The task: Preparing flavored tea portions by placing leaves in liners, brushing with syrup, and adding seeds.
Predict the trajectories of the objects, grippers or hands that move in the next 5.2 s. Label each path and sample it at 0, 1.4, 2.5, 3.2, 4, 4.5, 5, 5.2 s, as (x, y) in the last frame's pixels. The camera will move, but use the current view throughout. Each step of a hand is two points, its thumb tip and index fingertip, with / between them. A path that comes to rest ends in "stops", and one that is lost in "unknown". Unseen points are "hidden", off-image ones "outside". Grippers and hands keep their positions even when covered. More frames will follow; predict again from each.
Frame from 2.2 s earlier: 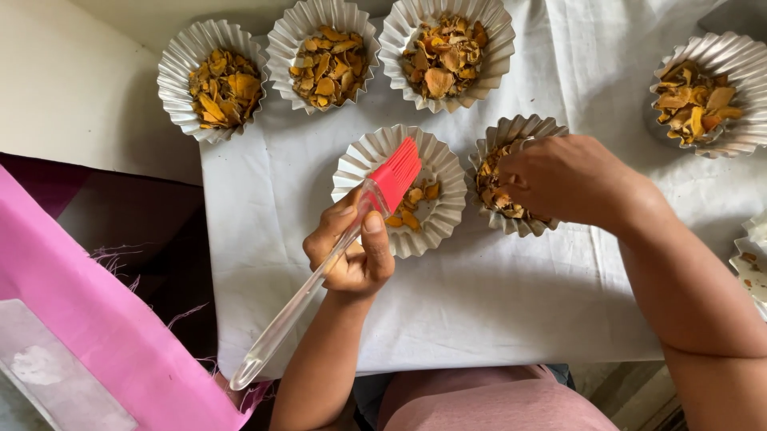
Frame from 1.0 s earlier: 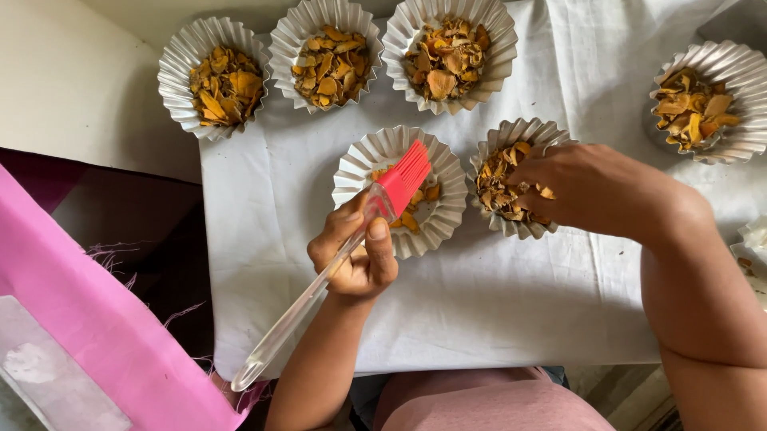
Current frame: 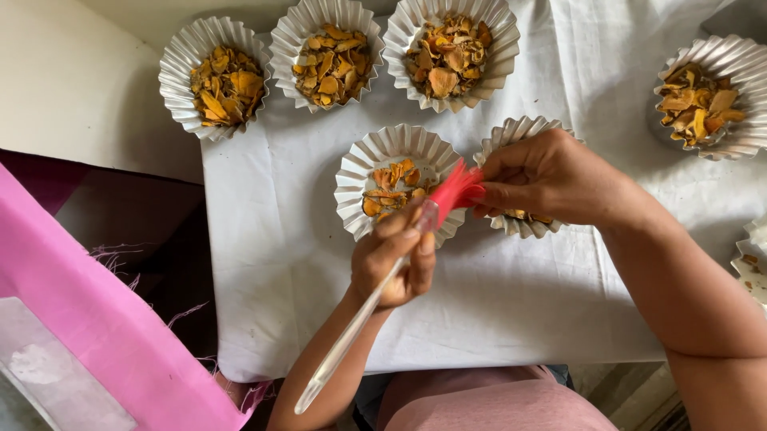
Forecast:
red silicone brush with clear handle: (394, 271) (364, 259) (367, 256) (368, 254) (349, 256) stops
left hand: (426, 243)/(416, 234) (397, 229)/(376, 223) (401, 226)/(378, 221) (403, 224)/(382, 220) (383, 223)/(357, 222) (389, 224)/(361, 223) stops
right hand: (474, 198)/(470, 195) (513, 179)/(519, 177) (504, 194)/(500, 188) (512, 185)/(525, 189) (477, 176)/(490, 179) (507, 184)/(509, 184) (563, 171)/(566, 176) (577, 176)/(562, 182)

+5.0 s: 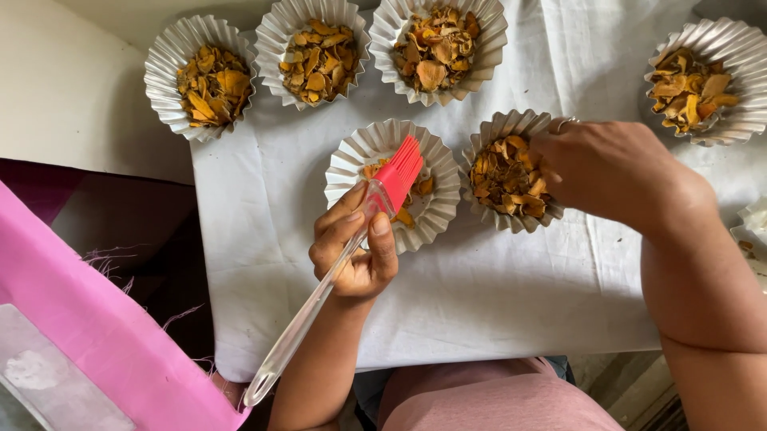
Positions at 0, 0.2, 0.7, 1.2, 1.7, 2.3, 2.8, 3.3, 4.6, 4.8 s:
red silicone brush with clear handle: (343, 257) (342, 255) (343, 255) (350, 258) (334, 255) (345, 250) (354, 259) (369, 260) (350, 253) (350, 252)
orange dried slice: hidden hidden hidden (475, 166) (454, 150) hidden hidden hidden hidden hidden
brown-orange dried slice: hidden hidden hidden hidden hidden hidden (496, 165) (475, 158) hidden hidden
left hand: (380, 222)/(353, 221) (379, 219)/(352, 219) (381, 219)/(357, 216) (385, 226)/(356, 224) (369, 215)/(353, 213) (379, 214)/(358, 212) (393, 226)/(369, 221) (407, 233)/(383, 226) (384, 219)/(362, 215) (385, 216)/(363, 213)
right hand: (554, 162)/(558, 167) (569, 166)/(553, 173) (550, 164)/(554, 177) (483, 161)/(485, 160) (468, 151)/(460, 141) (528, 170)/(544, 185) (516, 153)/(522, 154) (490, 156)/(492, 153) (548, 167)/(572, 185) (537, 158)/(556, 169)

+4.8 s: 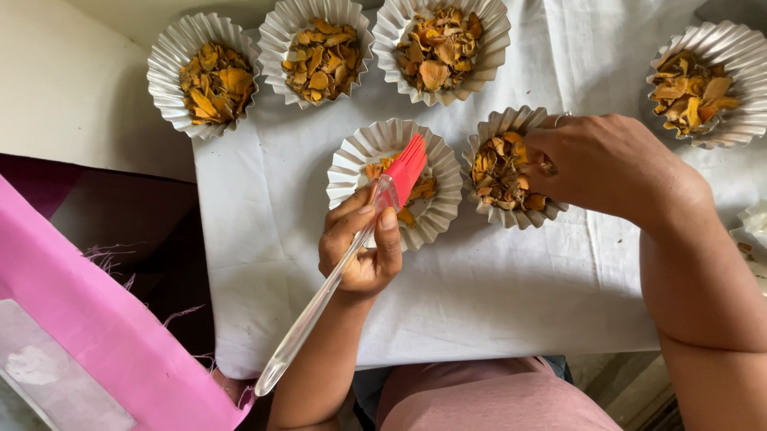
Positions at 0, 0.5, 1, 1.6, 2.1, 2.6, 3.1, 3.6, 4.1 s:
red silicone brush with clear handle: (352, 251) (350, 254) (345, 257) (330, 249) (336, 249) (341, 249) (346, 249) (346, 250) (332, 243)
broad tan dried slice: hidden hidden (489, 155) (451, 180) hidden hidden hidden hidden hidden
left hand: (387, 216)/(366, 213) (384, 218)/(364, 216) (380, 237)/(355, 232) (363, 215)/(339, 215) (369, 213)/(347, 209) (378, 215)/(355, 212) (385, 218)/(359, 213) (389, 213)/(368, 208) (369, 208)/(347, 202)
right hand: (539, 160)/(557, 172) (538, 161)/(544, 172) (518, 160)/(504, 152) (473, 175)/(464, 174) (514, 172)/(551, 176) (540, 159)/(554, 175) (531, 154)/(511, 133) (473, 178)/(466, 161) (510, 138)/(502, 135)

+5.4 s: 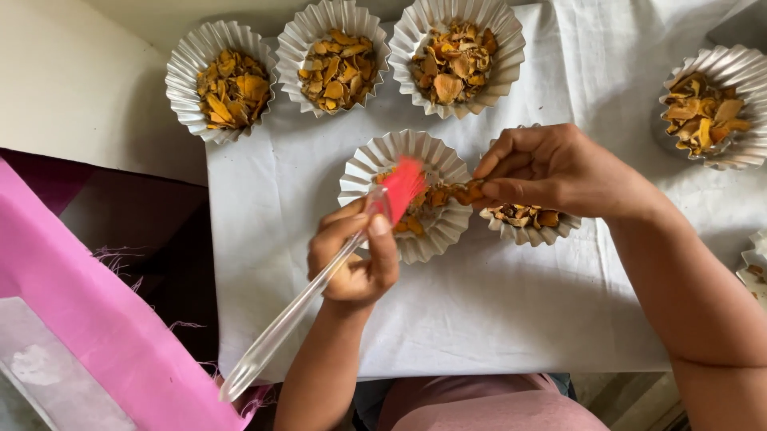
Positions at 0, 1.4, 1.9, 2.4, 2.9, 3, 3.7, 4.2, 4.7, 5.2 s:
red silicone brush with clear handle: (337, 261) (381, 280) (341, 253) (351, 257) (357, 258) (357, 257) (379, 258) (336, 248) (348, 249) (375, 260)
left hand: (377, 222)/(360, 219) (418, 258)/(403, 252) (376, 220)/(355, 216) (388, 222)/(369, 218) (395, 222)/(376, 218) (395, 221)/(376, 217) (416, 221)/(412, 224) (377, 209)/(359, 207) (388, 210)/(372, 208) (413, 240)/(393, 230)
right hand: (490, 198)/(476, 185) (504, 192)/(499, 201) (489, 176)/(469, 143) (531, 166)/(538, 167) (541, 187)/(518, 175) (546, 182)/(513, 169) (485, 179)/(469, 151) (502, 167)/(492, 144) (544, 182)/(561, 204) (477, 196)/(475, 172)

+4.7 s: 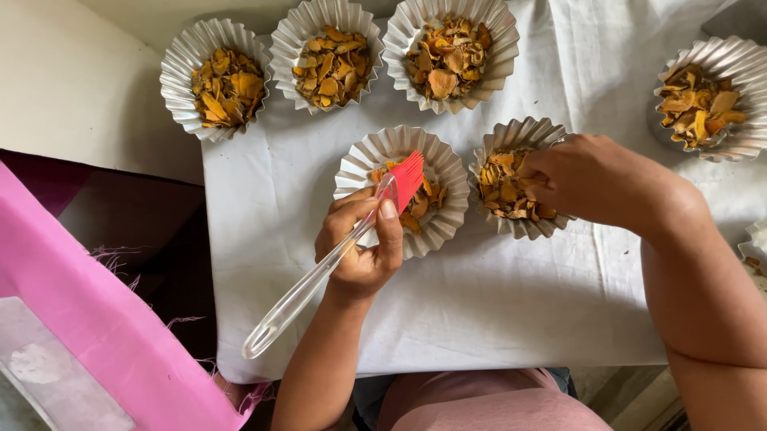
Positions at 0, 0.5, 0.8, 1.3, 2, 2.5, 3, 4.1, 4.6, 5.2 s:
red silicone brush with clear handle: (345, 244) (373, 255) (330, 252) (338, 247) (365, 269) (331, 250) (350, 251) (338, 259) (348, 257) (365, 263)
yellow-orange dried slice: hidden hidden hidden hidden (482, 170) (460, 168) hidden hidden hidden hidden
left hand: (385, 206)/(369, 203) (410, 236)/(390, 225) (374, 217)/(355, 213) (380, 212)/(359, 208) (402, 242)/(381, 238) (367, 210)/(348, 208) (389, 205)/(375, 205) (376, 212)/(365, 211) (381, 214)/(366, 214) (403, 226)/(387, 221)
right hand: (542, 177)/(559, 199) (474, 191)/(471, 168) (478, 189)/(481, 175) (523, 195)/(522, 199) (488, 180)/(480, 163) (479, 202)/(463, 138) (498, 201)/(493, 189) (470, 178)/(466, 166) (532, 168)/(550, 174) (532, 170)/(556, 188)

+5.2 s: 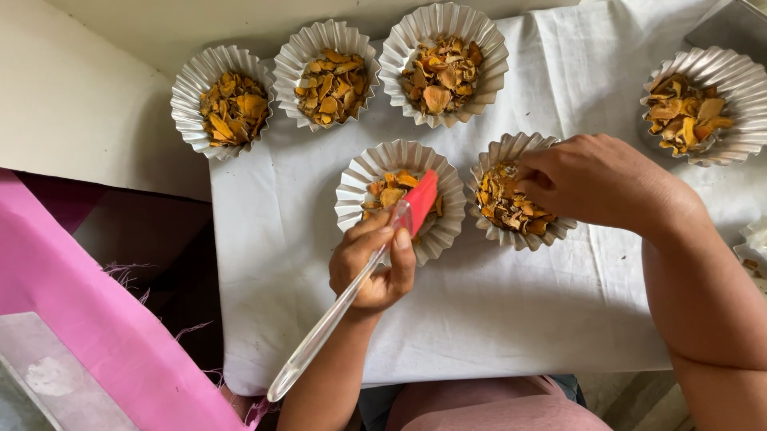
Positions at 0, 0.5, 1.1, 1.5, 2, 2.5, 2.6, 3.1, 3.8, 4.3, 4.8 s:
red silicone brush with clear handle: (364, 272) (352, 273) (362, 273) (363, 280) (389, 279) (352, 270) (356, 270) (362, 272) (353, 273) (357, 268) (366, 270)
left hand: (401, 236)/(385, 232) (384, 239)/(364, 238) (396, 236)/(383, 234) (400, 244)/(384, 242) (424, 240)/(415, 237) (382, 228)/(366, 226) (387, 229)/(369, 228) (396, 231)/(377, 229) (391, 227)/(381, 226) (390, 227)/(374, 225) (401, 229)/(383, 226)
right hand: (526, 179)/(550, 196) (480, 214)/(490, 219) (499, 187)/(497, 167) (502, 190)/(501, 186) (469, 202)/(457, 184) (490, 179)/(470, 160) (510, 179)/(499, 168) (534, 172)/(552, 194) (479, 174)/(468, 173) (548, 188)/(569, 208) (526, 190)/(547, 199)

